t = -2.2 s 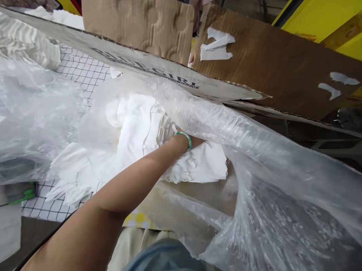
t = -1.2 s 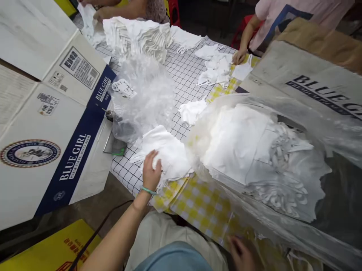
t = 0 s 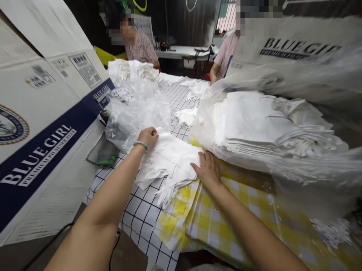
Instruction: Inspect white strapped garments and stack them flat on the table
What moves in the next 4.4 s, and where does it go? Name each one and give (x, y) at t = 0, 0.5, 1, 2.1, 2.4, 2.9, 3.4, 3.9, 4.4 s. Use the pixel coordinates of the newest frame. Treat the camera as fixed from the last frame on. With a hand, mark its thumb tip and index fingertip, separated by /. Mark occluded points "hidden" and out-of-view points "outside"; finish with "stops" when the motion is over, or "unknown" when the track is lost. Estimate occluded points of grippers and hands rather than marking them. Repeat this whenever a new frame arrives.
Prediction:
white strapped camisole: (174, 157) (172, 155) (165, 152) (249, 218) (252, 211) (255, 209) (258, 218) (270, 228) (270, 228)
white strapped camisole: hidden hidden hidden (164, 151) (164, 151) (164, 151) (164, 151) (164, 151) (172, 155)
left hand: (156, 134)/(156, 132) (156, 132)/(156, 131) (142, 122)/(140, 120) (217, 180)/(211, 179) (216, 173)/(216, 165) (229, 190)/(221, 169) outside/(282, 245) (203, 197)/(205, 184) (157, 138)/(155, 136)
right hand: (193, 162)/(198, 153) (195, 160)/(202, 153) (194, 161)/(196, 149) (293, 203)/(287, 201) (291, 201)/(286, 190) (268, 200)/(269, 184) (265, 210)/(267, 190) (248, 203)/(243, 192) (200, 156)/(201, 157)

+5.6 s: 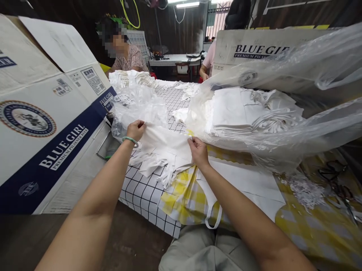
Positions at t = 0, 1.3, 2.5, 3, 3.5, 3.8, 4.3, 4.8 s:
white strapped camisole: (165, 143) (241, 186) (246, 185) (246, 185) (246, 185) (246, 185) (246, 185) hidden
white strapped camisole: hidden (178, 156) (178, 156) (174, 147) (170, 142) (158, 140) hidden (249, 190)
left hand: (145, 125)/(144, 124) (215, 164)/(210, 162) (170, 139)/(171, 135) (157, 130)/(157, 127) (153, 122)/(151, 119) (130, 115)/(123, 115) (184, 195)/(171, 180) (220, 161)/(213, 159)
right hand: (189, 138)/(187, 141) (281, 181)/(278, 181) (218, 165)/(215, 163) (195, 146)/(194, 145) (194, 145)/(192, 143) (196, 144)/(196, 142) outside (286, 176)/(280, 175)

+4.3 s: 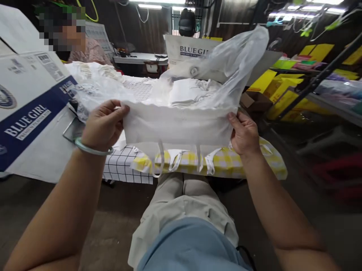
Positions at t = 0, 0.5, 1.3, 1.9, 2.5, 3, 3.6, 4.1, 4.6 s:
white strapped camisole: (178, 126) (193, 140) (190, 141) (191, 144) (200, 144) stops
white strapped camisole: (131, 129) (131, 129) (131, 129) (131, 129) (131, 129) (141, 128) (135, 120) (114, 87) (169, 116)
left hand: (130, 109)/(124, 106) (176, 127)/(172, 127) (169, 130)/(167, 128) (184, 139)/(182, 131) (130, 122)/(131, 120) (126, 114)/(127, 115) (117, 102)/(116, 104) (99, 57)/(97, 59) (123, 91)/(122, 91)
right hand: (229, 114)/(226, 111) (216, 130)/(215, 132) (214, 131)/(213, 131) (202, 138)/(203, 132) (167, 130)/(166, 130) (160, 123)/(159, 122) (160, 123)/(158, 122) (129, 107)/(127, 105) (222, 131)/(221, 122)

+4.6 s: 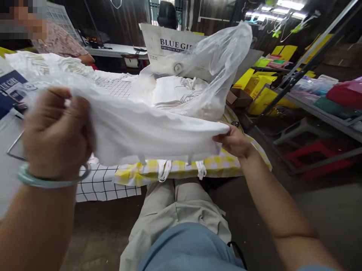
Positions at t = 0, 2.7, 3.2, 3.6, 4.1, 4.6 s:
white strapped camisole: (150, 132) (179, 143) stops
white strapped camisole: (107, 136) (107, 136) (117, 129) (107, 122) (53, 90) (141, 109)
left hand: (81, 98)/(81, 97) (72, 129)/(72, 127) (98, 117)/(98, 117) (85, 109)/(82, 111) (2, 69)/outside (81, 80)/(81, 80)
right hand: (213, 139)/(211, 127) (145, 132)/(144, 132) (143, 127)/(143, 125) unknown

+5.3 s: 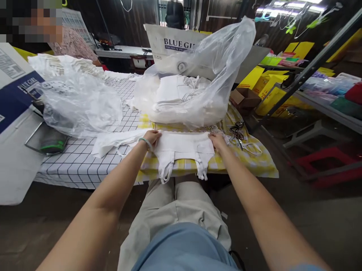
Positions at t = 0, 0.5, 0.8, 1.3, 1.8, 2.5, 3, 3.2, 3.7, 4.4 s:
white strapped camisole: (184, 145) (182, 144) (182, 144) (173, 145) (182, 145) (182, 145) (182, 145) (182, 145) hidden hidden
white strapped camisole: (118, 140) (118, 140) (118, 140) (118, 140) (122, 139) (80, 122) (178, 166) (188, 180) (179, 149) (182, 143)
left hand: (165, 134)/(161, 135) (162, 132)/(159, 132) (160, 131)/(160, 127) (153, 136)/(154, 132) unknown
right hand: (207, 134)/(208, 135) (205, 137)/(205, 135) (205, 136)/(205, 130) (190, 140)/(191, 134) (145, 132)/(149, 131) (145, 116)/(145, 110) (226, 154)/(224, 140) (230, 166)/(228, 155) (206, 138)/(206, 133) (207, 135)/(206, 129)

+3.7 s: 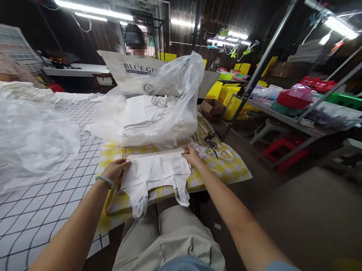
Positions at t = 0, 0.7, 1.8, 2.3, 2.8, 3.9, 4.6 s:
white strapped camisole: (157, 171) (159, 164) (161, 168) stops
yellow checked tablecloth: (195, 177) (195, 177) (195, 177) (193, 170) hidden (199, 155) (195, 175)
right hand: (183, 153)/(184, 147) (184, 149)/(183, 143) (252, 161)/(247, 162) (250, 170)/(247, 170) (246, 150)/(243, 150) (238, 166)/(234, 168) (232, 152)/(230, 149)

